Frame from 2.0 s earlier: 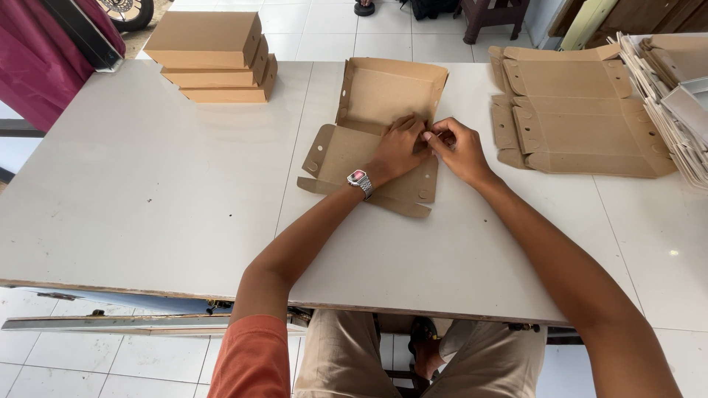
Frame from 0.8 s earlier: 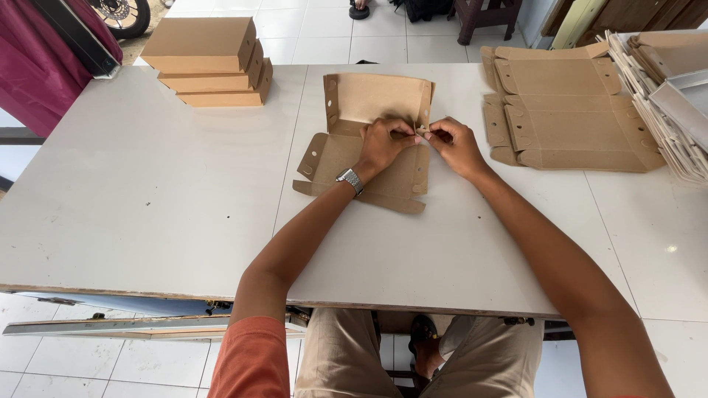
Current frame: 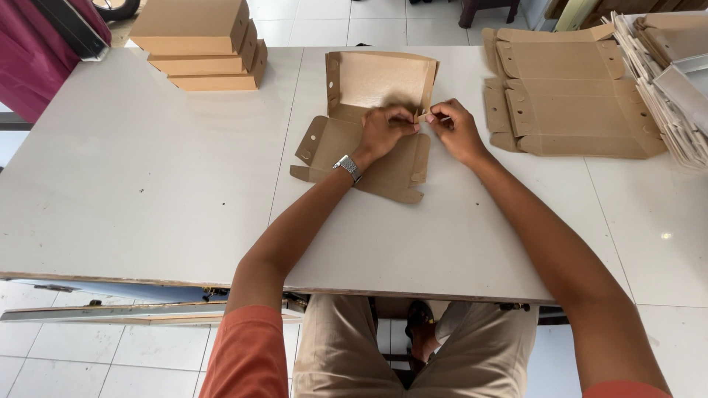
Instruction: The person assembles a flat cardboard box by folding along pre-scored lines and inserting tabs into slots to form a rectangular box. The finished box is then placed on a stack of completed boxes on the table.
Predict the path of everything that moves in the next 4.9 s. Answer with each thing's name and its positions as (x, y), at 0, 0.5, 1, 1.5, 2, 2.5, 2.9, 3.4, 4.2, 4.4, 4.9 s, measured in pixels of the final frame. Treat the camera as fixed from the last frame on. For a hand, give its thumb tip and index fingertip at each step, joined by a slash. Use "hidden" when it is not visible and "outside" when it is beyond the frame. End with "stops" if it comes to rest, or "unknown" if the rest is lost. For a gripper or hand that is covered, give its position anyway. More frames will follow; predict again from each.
brown cardboard folding box: (370, 125) (369, 124) (371, 126) (368, 129) (376, 100) (424, 116) (395, 122) (389, 86) (388, 79) (388, 79) (382, 76)
left hand: (418, 127)/(414, 122) (416, 126)/(416, 113) (419, 123)/(417, 118) (426, 132)/(421, 120) (409, 137)/(415, 125) (372, 148)/(396, 150) (371, 122)/(377, 101) (376, 122)/(374, 117) (430, 126)/(421, 131) (422, 123)/(417, 131) (425, 111)/(422, 120)
right hand: (429, 116)/(430, 118) (423, 125)/(420, 120) (424, 123)/(423, 117) (441, 115)/(431, 104) (460, 97)/(451, 92) (497, 85)/(480, 82) (448, 106)/(441, 120) (496, 83)/(478, 85) (436, 106)/(442, 92) (439, 108)/(442, 95) (442, 109)/(436, 91)

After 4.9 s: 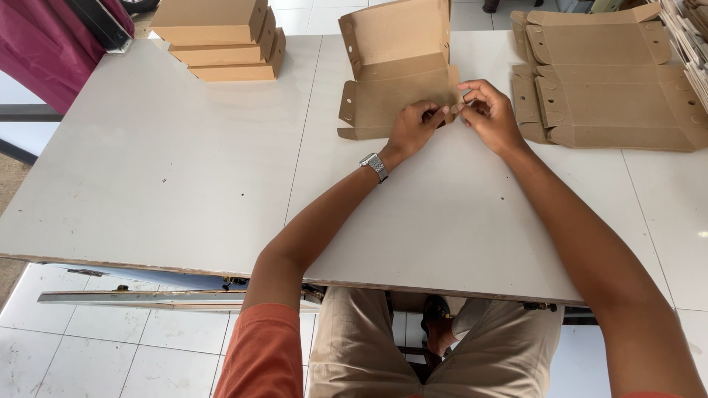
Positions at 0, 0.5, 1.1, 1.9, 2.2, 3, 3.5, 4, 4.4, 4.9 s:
left hand: (445, 109)/(441, 118) (446, 105)/(445, 112) (443, 104)/(443, 113) (449, 132)/(446, 118) (447, 125)/(446, 114) (450, 119)/(456, 112) (449, 120)/(457, 114) (451, 122)/(455, 115) (463, 134)/(448, 123) (391, 90)/(404, 95)
right hand: (463, 107)/(458, 88) (462, 104)/(464, 83) (459, 109)/(460, 85) (456, 116)/(456, 92) (455, 115)/(457, 90) (464, 107)/(464, 93) (470, 102)/(462, 94) (462, 106)/(460, 95) (447, 109)/(450, 96) (509, 80)/(505, 84)

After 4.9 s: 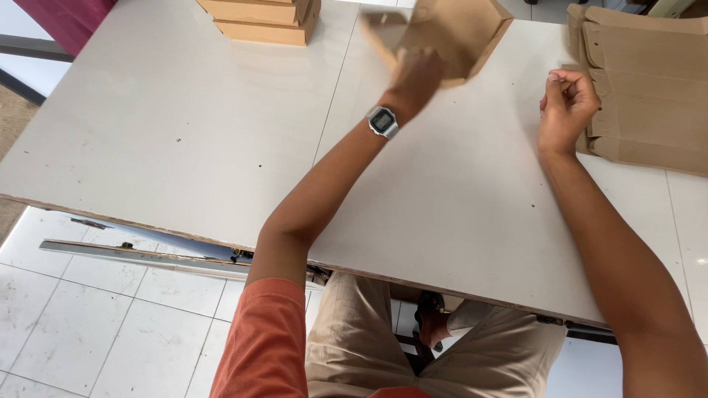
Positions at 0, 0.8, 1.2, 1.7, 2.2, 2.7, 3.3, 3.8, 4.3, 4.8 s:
brown cardboard folding box: (442, 39) (487, 55) (490, 83) (466, 94) (453, 88) (445, 85) stops
left hand: (424, 72)/(436, 78) (420, 24)/outside (424, 32)/(440, 37) (501, 72)/(492, 75) (517, 67)/(507, 68) (516, 83)/(507, 79) (510, 88)/(498, 84) (511, 90)/(505, 77) (504, 91)/(498, 81) (514, 90)/(504, 80)
right hand: (555, 76)/(550, 79) (558, 69)/(590, 48) (564, 66)/(596, 41) (559, 76)/(558, 66) (542, 72)/(547, 81) (525, 81)/(528, 86) (526, 81)/(526, 86) (524, 81)/(522, 83) (526, 81)/(521, 87) (534, 77)/(528, 84)

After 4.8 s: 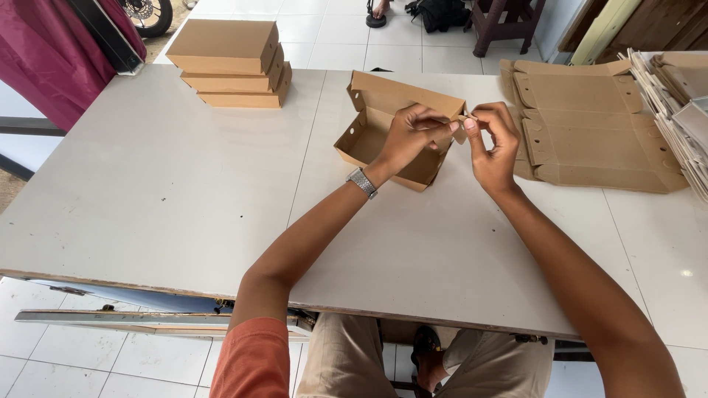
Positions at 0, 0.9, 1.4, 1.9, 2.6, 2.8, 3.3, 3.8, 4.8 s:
brown cardboard folding box: (400, 130) (401, 125) (400, 131) (416, 116) (430, 123) (432, 130) (429, 147) (449, 137) (447, 139)
left hand: (457, 128)/(449, 120) (457, 122)/(453, 119) (452, 124)/(449, 123) (452, 146)/(468, 99) (379, 104)/(375, 109) (380, 116)/(380, 103) (389, 122)/(380, 124) (440, 96)/(450, 90) (465, 126)/(457, 71)
right hand: (470, 117)/(466, 122) (465, 118)/(463, 119) (456, 120)/(459, 119) (455, 126)/(479, 101) (482, 117)/(486, 101) (483, 121)/(482, 110) (477, 184)/(460, 126) (466, 120)/(486, 75) (473, 103)/(486, 95)

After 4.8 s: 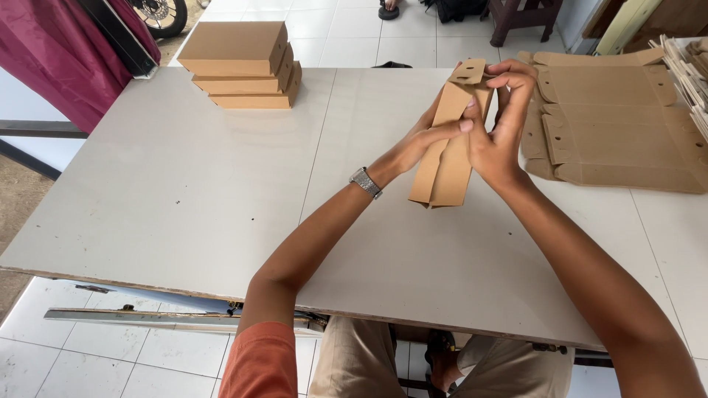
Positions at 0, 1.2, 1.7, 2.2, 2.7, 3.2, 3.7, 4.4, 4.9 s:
brown cardboard folding box: (451, 135) (444, 86) (447, 93) (452, 94) (446, 123) (456, 130) (439, 95) (421, 116) (444, 106)
left hand: (470, 121)/(463, 65) (427, 82)/(438, 94) (435, 88)/(441, 104) (437, 95)/(441, 105) (425, 68)/(470, 91) (441, 81)/(480, 99) (435, 124)/(451, 73) (386, 117)/(393, 97) (384, 135)/(396, 95)
right hand: (477, 98)/(491, 89) (454, 145)/(444, 135) (452, 144)/(450, 138) (462, 141)/(457, 111) (468, 104)/(483, 65) (471, 110)/(490, 73) (529, 78)/(499, 74) (444, 151)/(454, 115) (453, 136)/(450, 111)

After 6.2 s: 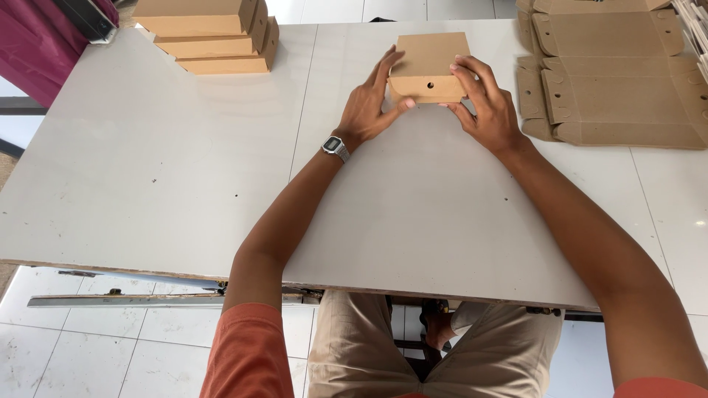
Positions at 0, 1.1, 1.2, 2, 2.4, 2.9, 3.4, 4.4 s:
brown cardboard folding box: (429, 69) (438, 61) (436, 59) (416, 81) (411, 80) (431, 60) (433, 55) (436, 56)
left hand: (414, 101)/(401, 54) (417, 86)/(402, 40) (418, 93)/(401, 47) (388, 89)/(379, 60) (392, 86)/(370, 35) (433, 110)/(420, 51) (423, 103)/(427, 69) (421, 91)/(406, 50)
right hand: (441, 98)/(453, 68) (447, 97)/(467, 62) (447, 94)/(465, 62) (453, 101)/(493, 45) (441, 113)/(451, 84) (431, 130)/(473, 51) (451, 84)/(470, 76) (478, 78)/(472, 63)

